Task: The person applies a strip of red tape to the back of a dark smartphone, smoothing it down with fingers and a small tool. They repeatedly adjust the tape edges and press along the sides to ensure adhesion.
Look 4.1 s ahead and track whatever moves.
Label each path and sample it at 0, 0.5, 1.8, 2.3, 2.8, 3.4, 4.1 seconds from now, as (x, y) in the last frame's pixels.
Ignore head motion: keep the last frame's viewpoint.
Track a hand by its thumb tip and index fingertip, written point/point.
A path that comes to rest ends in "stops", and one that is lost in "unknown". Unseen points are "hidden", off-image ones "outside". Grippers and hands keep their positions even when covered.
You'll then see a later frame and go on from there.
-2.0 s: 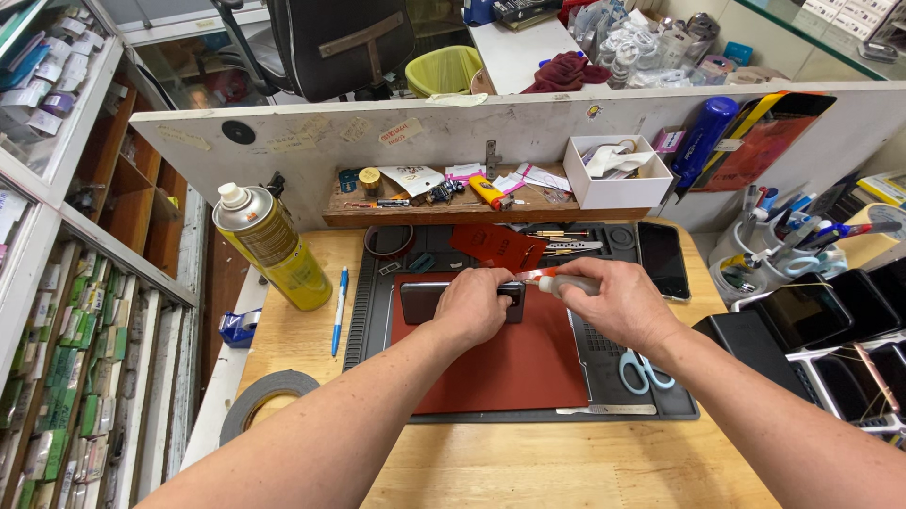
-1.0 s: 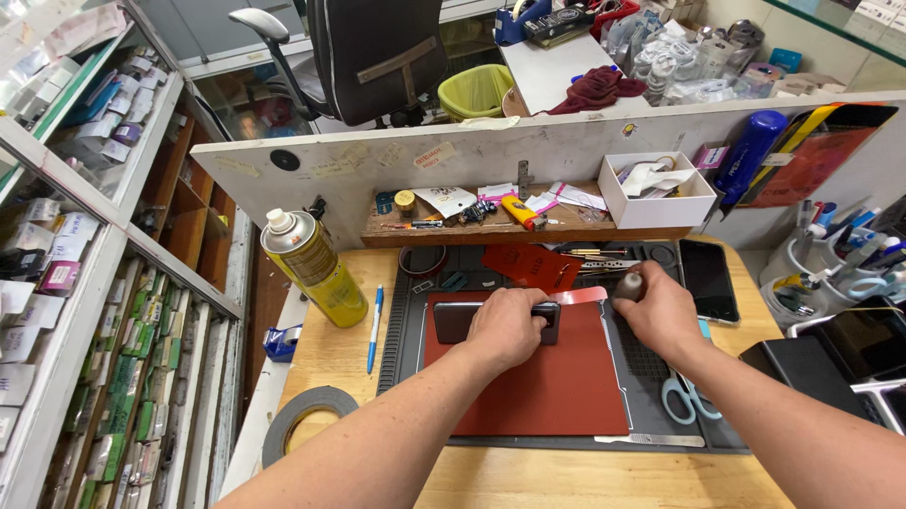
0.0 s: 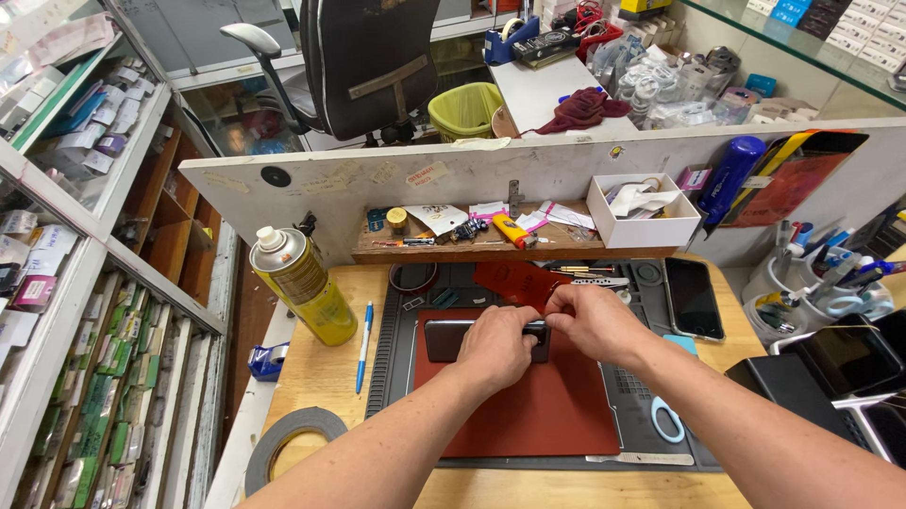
right hand: (548, 321)/(551, 316) (552, 323)/(551, 327) stops

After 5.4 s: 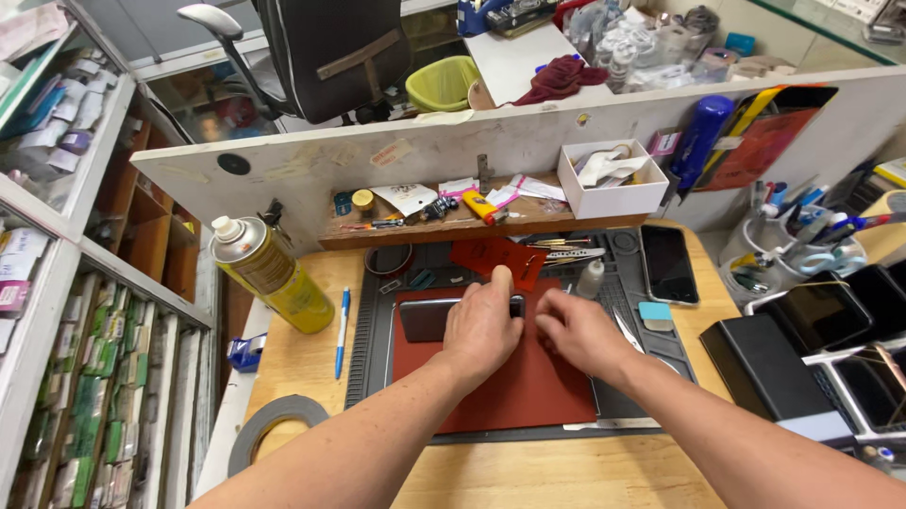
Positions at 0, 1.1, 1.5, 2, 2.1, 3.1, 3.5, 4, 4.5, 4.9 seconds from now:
thin red strip: hidden hidden hidden hidden hidden (557, 326) (527, 297) (523, 289) (515, 293) hidden
right hand: (534, 317)/(537, 322) (524, 304)/(528, 309) (522, 305)/(527, 309) (521, 307)/(525, 307) (521, 307)/(525, 308) (542, 295)/(543, 301) (533, 298)/(530, 292) (530, 296)/(528, 295) (521, 295)/(524, 301) (521, 297)/(523, 302)

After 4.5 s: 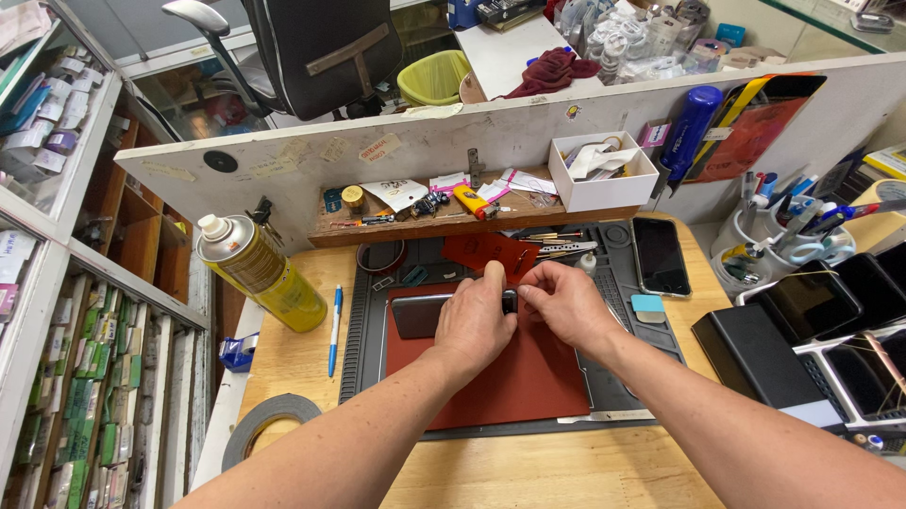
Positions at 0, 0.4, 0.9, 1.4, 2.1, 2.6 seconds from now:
dark smartphone with gray back: (453, 315) (455, 316) (463, 330) (472, 339) (481, 330) (482, 330)
left hand: (510, 317)/(496, 291) (512, 318)/(496, 293) (518, 335)/(504, 296) (519, 388)/(507, 323) (532, 376)/(521, 317) (531, 377)/(522, 315)
right hand: (521, 288)/(524, 295) (521, 291)/(523, 296) (526, 303)/(526, 311) (535, 315)/(538, 325) (548, 310)/(550, 323) (547, 313)/(549, 326)

